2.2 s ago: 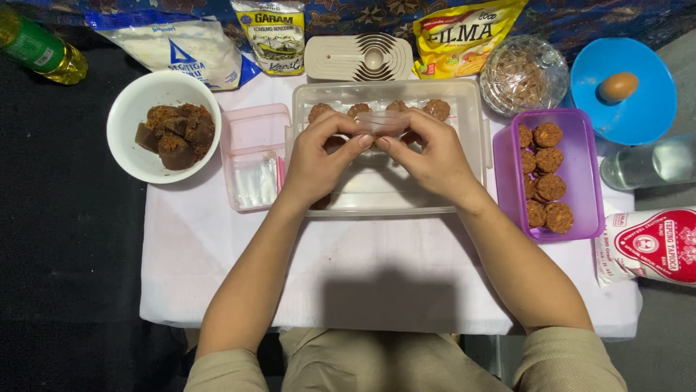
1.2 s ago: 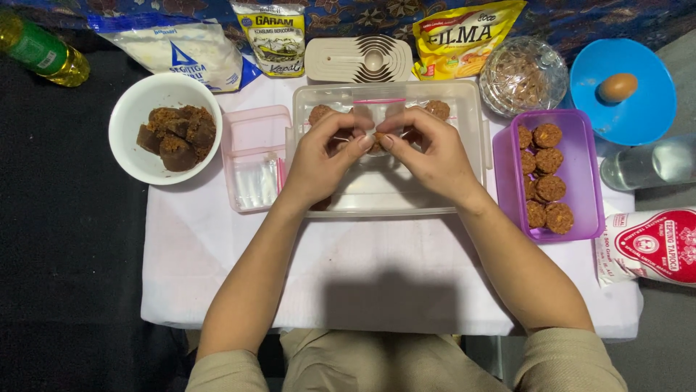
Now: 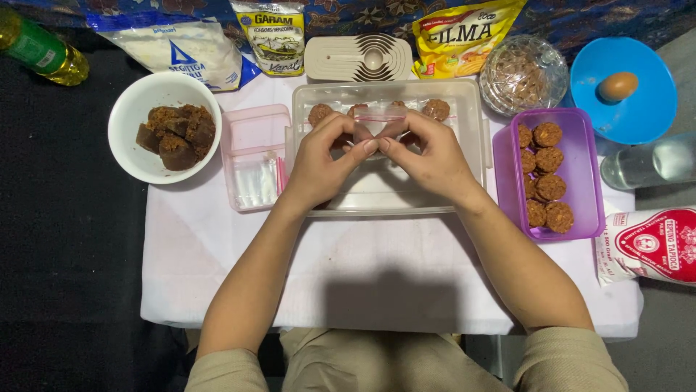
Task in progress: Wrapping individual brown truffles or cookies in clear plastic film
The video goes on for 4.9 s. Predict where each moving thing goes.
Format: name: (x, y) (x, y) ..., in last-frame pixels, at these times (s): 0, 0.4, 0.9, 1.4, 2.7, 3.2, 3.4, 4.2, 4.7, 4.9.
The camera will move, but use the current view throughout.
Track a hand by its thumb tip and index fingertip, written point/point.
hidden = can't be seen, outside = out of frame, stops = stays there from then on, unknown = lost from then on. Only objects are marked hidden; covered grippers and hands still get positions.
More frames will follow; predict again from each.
small clear zip bag with red seal holding a cookie: (377, 133) (375, 132) (375, 129) (380, 136) (377, 146) (376, 147) (378, 151) (378, 155) stops
right hand: (378, 142)/(380, 136) (386, 134)/(386, 132) (387, 128)/(384, 121) (380, 135)/(381, 131) (383, 137)/(383, 124) (383, 137)/(383, 125) (384, 138)/(385, 128) (385, 139)/(386, 131) (382, 145)/(381, 136) (381, 146)/(381, 139)

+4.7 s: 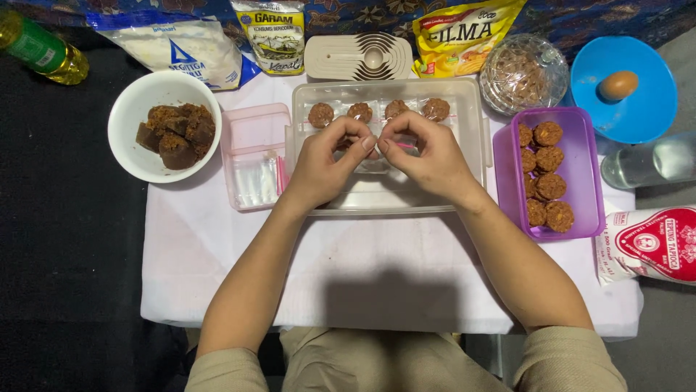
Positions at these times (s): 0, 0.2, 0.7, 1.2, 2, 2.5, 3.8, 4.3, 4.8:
left hand: (375, 140)/(374, 140) (375, 142)/(374, 142) (375, 143)/(373, 142) (374, 141)/(370, 131) (361, 128)/(360, 126) (366, 132)/(363, 127) (367, 130)/(369, 122) (372, 139)/(371, 138) (360, 129)/(358, 133)
right hand: (382, 144)/(381, 135) (381, 145)/(381, 138) (380, 146)/(380, 137) (382, 138)/(382, 130) (389, 132)/(391, 123) (385, 139)/(389, 129) (394, 128)/(393, 125) (379, 143)/(383, 136) (383, 137)/(388, 136)

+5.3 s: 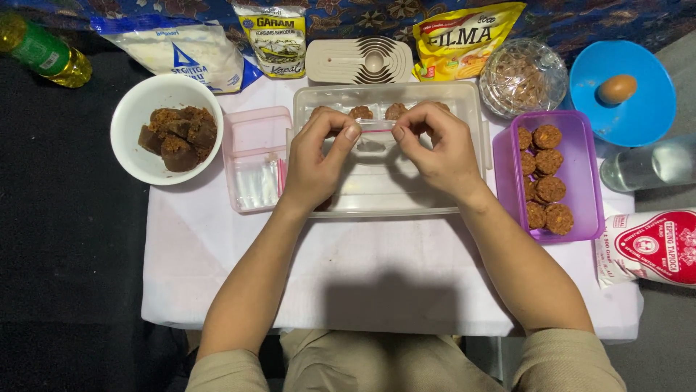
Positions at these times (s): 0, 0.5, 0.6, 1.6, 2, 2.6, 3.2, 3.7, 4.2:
small clear zip bag with red seal holding a cookie: (375, 139) (374, 156) (374, 155) (380, 146) (400, 136) (379, 136) (383, 132) stops
left hand: (354, 124)/(354, 132) (377, 147)/(371, 142) (374, 146)/(370, 141) (367, 132)/(373, 128) (395, 118)/(394, 114) (370, 107)/(372, 115) (373, 106)/(377, 116) (370, 107)/(376, 115) (364, 101)/(383, 110)
right hand: (397, 128)/(400, 128) (384, 141)/(387, 141) (384, 141)/(387, 141) (389, 134)/(390, 130) (406, 120)/(407, 114) (386, 107)/(388, 109) (397, 104)/(384, 113) (396, 106)/(391, 112) (407, 100)/(392, 110)

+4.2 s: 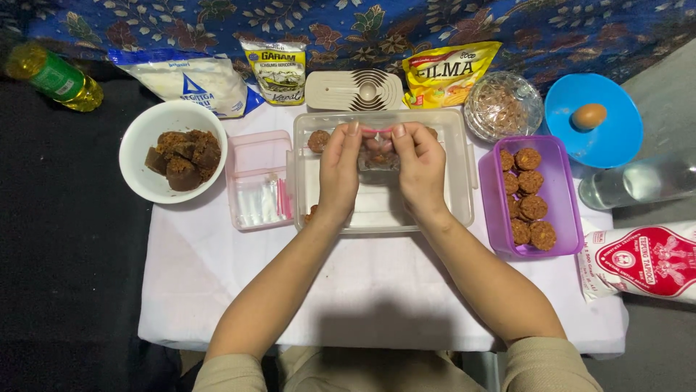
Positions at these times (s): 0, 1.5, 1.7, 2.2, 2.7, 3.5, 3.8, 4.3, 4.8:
left hand: (361, 127)/(378, 134) (367, 133)/(375, 135) (368, 131)/(377, 135) (368, 133)/(375, 135) (369, 133)/(376, 135) (367, 133)/(376, 134) (366, 131)/(377, 134) (376, 136)/(371, 134) (363, 131)/(376, 135)
right hand: (400, 125)/(386, 134) (388, 133)/(388, 136) (397, 129)/(386, 137) (389, 132)/(386, 137) stops

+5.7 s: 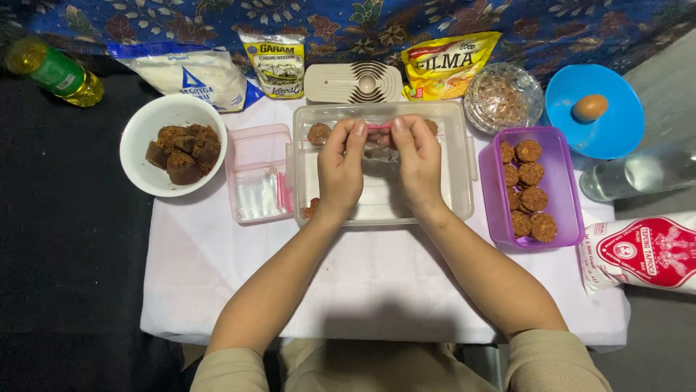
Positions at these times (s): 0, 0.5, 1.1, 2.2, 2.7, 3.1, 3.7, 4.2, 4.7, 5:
right hand: (399, 121)/(385, 129) (389, 124)/(386, 129) (383, 127)/(384, 127) (382, 130)/(381, 128) (386, 126)/(377, 129) (379, 130)/(380, 128) (389, 127)/(377, 130) (380, 129)/(377, 130) stops

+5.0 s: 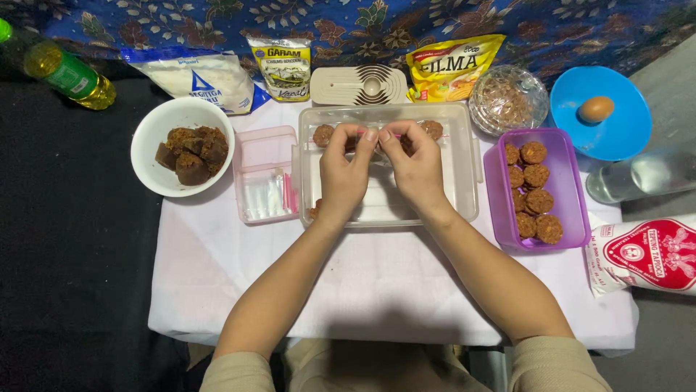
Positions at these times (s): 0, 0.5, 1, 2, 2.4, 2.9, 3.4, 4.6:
left hand: (372, 131)/(370, 134) (366, 128)/(371, 134) (358, 126)/(372, 134) (367, 130)/(371, 136) (361, 126)/(373, 136) (367, 128)/(371, 133) (366, 128)/(373, 135) (357, 128)/(373, 137)

